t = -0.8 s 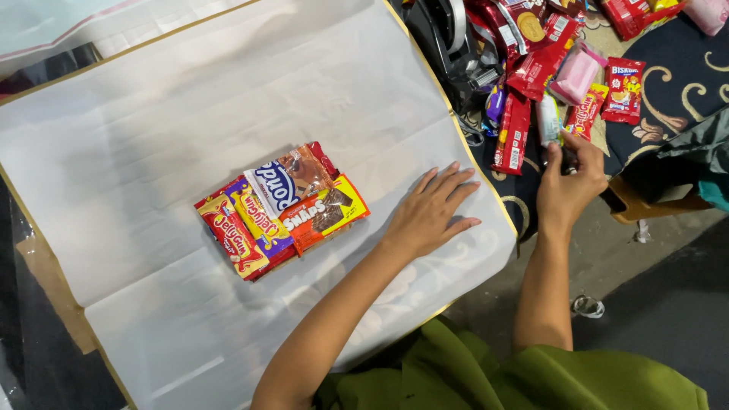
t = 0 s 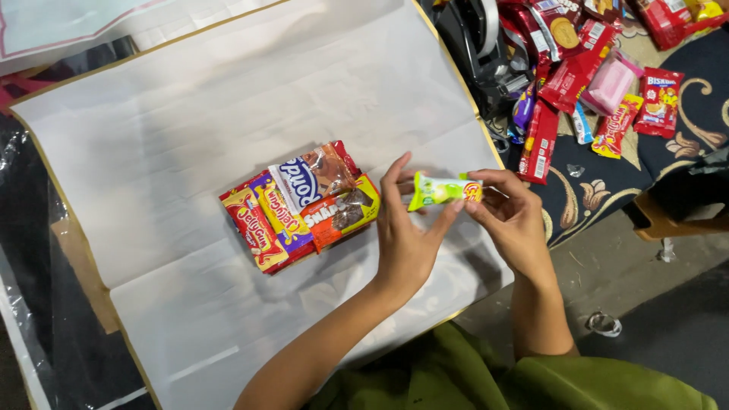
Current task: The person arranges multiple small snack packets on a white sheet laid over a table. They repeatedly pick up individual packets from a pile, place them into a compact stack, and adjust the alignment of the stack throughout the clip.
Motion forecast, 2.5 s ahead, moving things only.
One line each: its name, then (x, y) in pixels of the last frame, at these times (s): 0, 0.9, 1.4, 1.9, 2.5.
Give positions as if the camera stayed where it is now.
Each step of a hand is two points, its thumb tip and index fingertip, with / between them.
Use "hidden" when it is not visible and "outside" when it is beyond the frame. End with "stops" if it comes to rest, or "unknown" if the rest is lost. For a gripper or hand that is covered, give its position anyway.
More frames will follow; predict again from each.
small green snack packet: (444, 191) (345, 218) (334, 223) stops
left hand: (458, 203)/(404, 158) (290, 250)/(271, 213) (293, 254)/(273, 214) (292, 257)/(257, 214) (288, 260)/(260, 222)
right hand: (464, 202)/(472, 171) (366, 211)/(367, 170) (355, 198)/(348, 158) (352, 205)/(340, 168) (352, 230)/(333, 168)

